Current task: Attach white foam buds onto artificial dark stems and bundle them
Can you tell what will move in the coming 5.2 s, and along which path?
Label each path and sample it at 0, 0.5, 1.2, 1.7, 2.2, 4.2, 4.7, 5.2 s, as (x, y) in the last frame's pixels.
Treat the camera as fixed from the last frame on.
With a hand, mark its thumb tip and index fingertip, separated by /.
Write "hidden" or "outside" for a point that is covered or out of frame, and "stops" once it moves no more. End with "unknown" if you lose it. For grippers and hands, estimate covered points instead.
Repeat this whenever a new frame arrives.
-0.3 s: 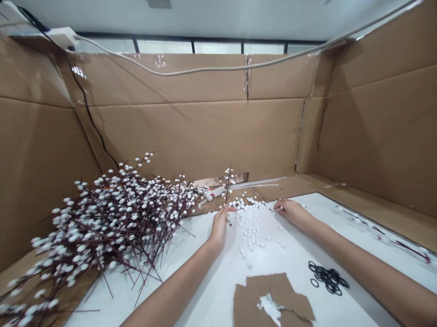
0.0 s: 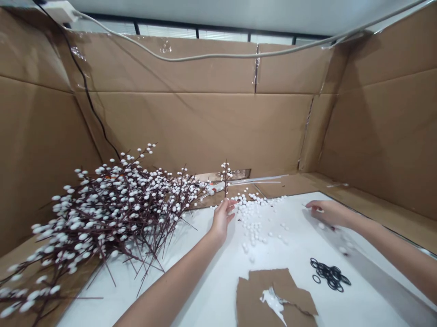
pile of loose white foam buds: (254, 220) (254, 220) (254, 220) (254, 220) (254, 220) (247, 216) (245, 212) (241, 216)
left hand: (227, 198)/(236, 204) (225, 199)/(229, 204) (221, 198)/(222, 197) (222, 199)/(222, 197) (224, 200)/(224, 199) (221, 199)/(220, 195) (221, 199)/(220, 196) unknown
right hand: (310, 208)/(304, 208) (258, 203)/(259, 202) (266, 198)/(264, 196) (273, 201)/(272, 200) (249, 197)/(248, 194) (250, 232)/(242, 216) (246, 256)/(230, 241) (240, 217)/(231, 206)

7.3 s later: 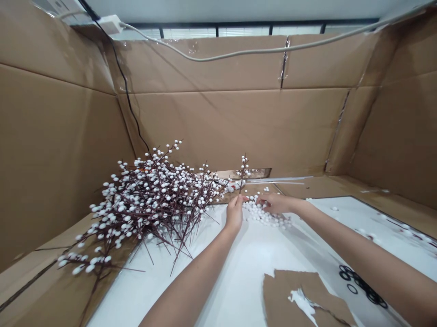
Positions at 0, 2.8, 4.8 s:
right hand: (259, 208)/(256, 206) (338, 222)/(325, 220) (320, 215)/(310, 214)

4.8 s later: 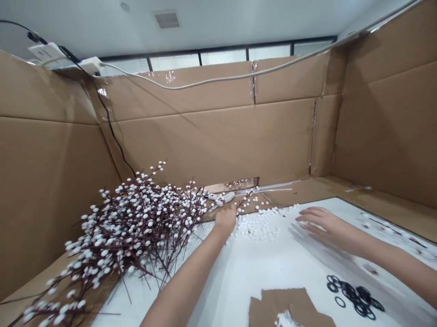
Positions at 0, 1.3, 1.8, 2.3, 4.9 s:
dark stem with white buds: (246, 199) hidden (232, 183) hidden (232, 182)
right hand: (303, 224)/(295, 223) (232, 218)/(231, 216) (235, 222)/(234, 219) (235, 218)/(233, 216) (335, 249)/(325, 243)

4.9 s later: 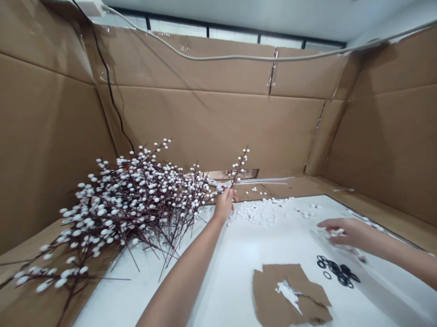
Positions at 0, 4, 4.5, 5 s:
right hand: (327, 234)/(318, 229) (310, 217)/(306, 220) (293, 206)/(291, 208) (286, 200)/(288, 201)

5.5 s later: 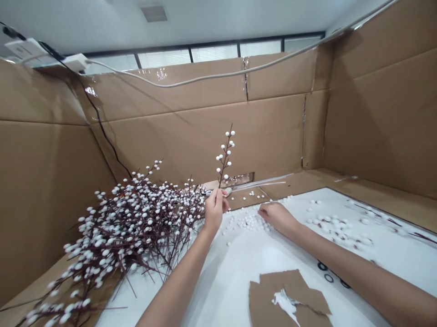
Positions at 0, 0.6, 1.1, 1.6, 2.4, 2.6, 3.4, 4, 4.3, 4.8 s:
dark stem with white buds: (224, 163) (231, 196) (245, 192) (223, 201) (234, 210) (230, 212) (227, 211) (222, 213) (206, 210) (220, 215)
left hand: (222, 191)/(227, 197) (230, 225)/(234, 231) (258, 236)/(264, 248) (256, 263)/(246, 278) (265, 287)/(251, 306) (262, 293)/(245, 305) (256, 298)/(243, 304) (246, 269)/(237, 275) (229, 258)/(220, 266) (232, 253)/(231, 270)
right hand: (258, 212)/(262, 216) (265, 233)/(266, 239) (274, 228)/(247, 225) (268, 246)/(252, 258) (261, 287)/(258, 297) (262, 283)/(258, 294) unknown

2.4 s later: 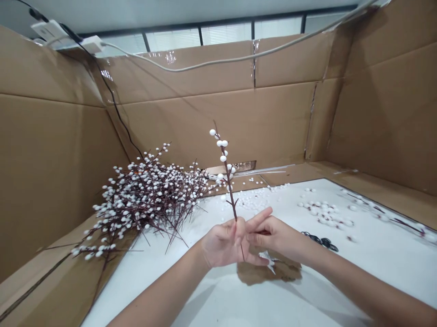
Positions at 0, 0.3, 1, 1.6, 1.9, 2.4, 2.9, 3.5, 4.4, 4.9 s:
dark stem with white buds: (228, 179) (225, 180) (222, 181) (219, 182) (206, 181) (217, 188) (216, 188) (215, 188) (213, 189) (215, 192)
left hand: (245, 230)/(234, 243) (242, 233)/(230, 243) (238, 239)/(228, 242) (234, 222)/(226, 226) (221, 216)/(214, 221) (225, 217)/(223, 228) (225, 217)/(223, 229) (224, 216)/(222, 227) (225, 218)/(223, 228) (231, 223)/(232, 227)

